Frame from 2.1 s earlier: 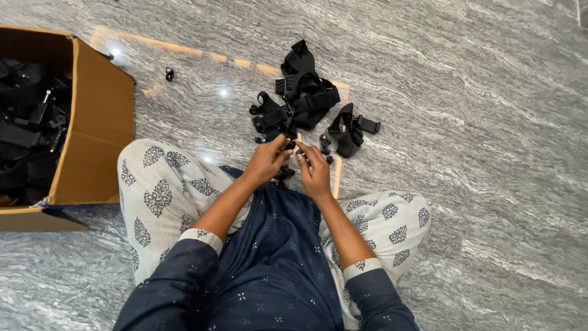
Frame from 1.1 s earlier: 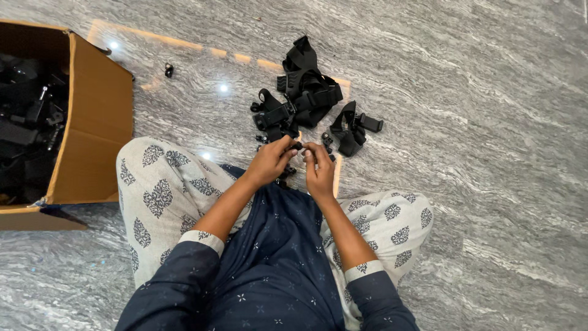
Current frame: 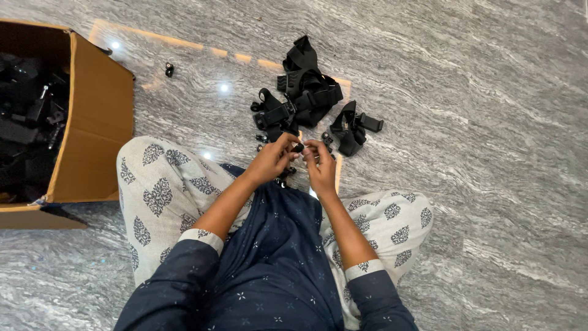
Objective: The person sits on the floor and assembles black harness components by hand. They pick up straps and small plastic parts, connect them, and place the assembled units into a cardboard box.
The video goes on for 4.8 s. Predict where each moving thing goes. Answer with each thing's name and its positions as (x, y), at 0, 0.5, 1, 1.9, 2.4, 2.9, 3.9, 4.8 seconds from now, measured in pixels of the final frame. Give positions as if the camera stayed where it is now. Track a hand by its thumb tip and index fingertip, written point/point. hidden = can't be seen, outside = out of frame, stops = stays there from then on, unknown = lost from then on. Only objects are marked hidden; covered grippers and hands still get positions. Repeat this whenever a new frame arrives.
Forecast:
right hand: (306, 149)/(304, 146) (305, 152)/(302, 144) (303, 154)/(304, 140) (296, 158)/(295, 145) (301, 151)/(302, 145) (300, 149)/(300, 148) (299, 151)/(297, 148) (303, 148)/(293, 151)

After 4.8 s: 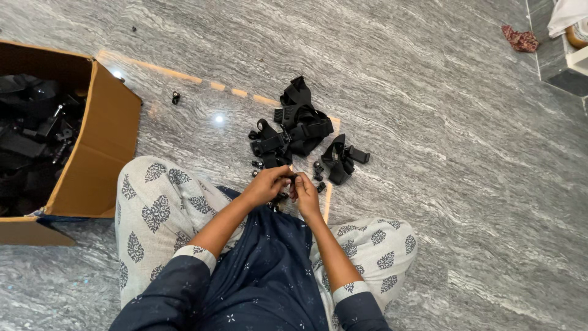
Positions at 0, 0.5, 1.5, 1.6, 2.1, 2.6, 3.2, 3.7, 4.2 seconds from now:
small black plastic mount: (291, 177) (290, 176) (261, 157) (260, 158) (264, 170) (248, 155) hidden hidden hidden
small black plastic mount: hidden hidden (287, 192) (283, 192) (301, 187) (304, 186) (303, 186) (295, 184) (294, 181)
left hand: (288, 180)/(291, 176) (287, 180)/(289, 171) (266, 162)/(265, 152) (267, 164)/(265, 151) (274, 175)/(263, 165) (252, 158)/(248, 153) (124, 118)/(100, 105) (293, 189)/(297, 179) (289, 184)/(290, 181)
right hand: (298, 176)/(289, 179) (297, 177)/(291, 180) (282, 196)/(284, 180) (281, 204)/(279, 185) (298, 185)/(299, 184) (307, 181)/(305, 177) (303, 186)/(302, 177) (302, 184)/(302, 179) (295, 187)/(297, 180)

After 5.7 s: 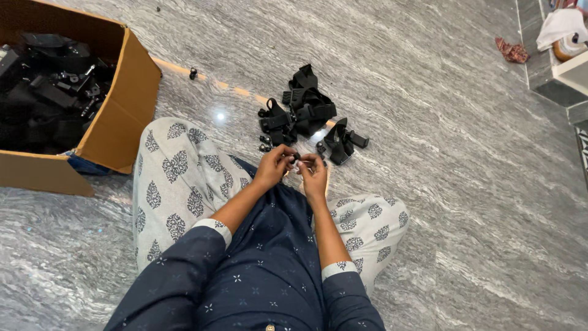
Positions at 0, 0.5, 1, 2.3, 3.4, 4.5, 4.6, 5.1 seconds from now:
right hand: (300, 161)/(303, 156) (298, 161)/(299, 159) (296, 162)/(304, 157) (294, 165)/(298, 159) stops

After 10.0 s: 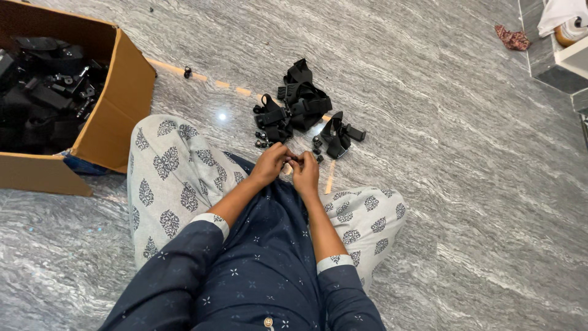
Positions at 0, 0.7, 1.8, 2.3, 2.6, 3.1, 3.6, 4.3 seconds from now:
small black plastic mount: (291, 159) (287, 157) (250, 139) hidden hidden hidden hidden hidden
small black plastic mount: hidden hidden (274, 166) (274, 166) (276, 163) (280, 159) (283, 156) (292, 154)
black thumb screw: hidden (293, 157) (299, 161) (295, 162) (309, 156) (313, 155) (295, 158) (302, 155)
left hand: (284, 157)/(291, 155) (284, 155)/(289, 148) (248, 134)/(245, 126) (145, 77)/(168, 76) (288, 140)/(284, 132) (277, 165)/(280, 156) (278, 160)/(285, 148) (289, 155)/(292, 147)
right hand: (291, 160)/(299, 161) (293, 158)/(290, 158) (293, 163)/(296, 158) (290, 163)/(292, 159) (305, 154)/(304, 153) (307, 151)/(306, 150) (289, 162)/(292, 151) (301, 155)/(302, 150)

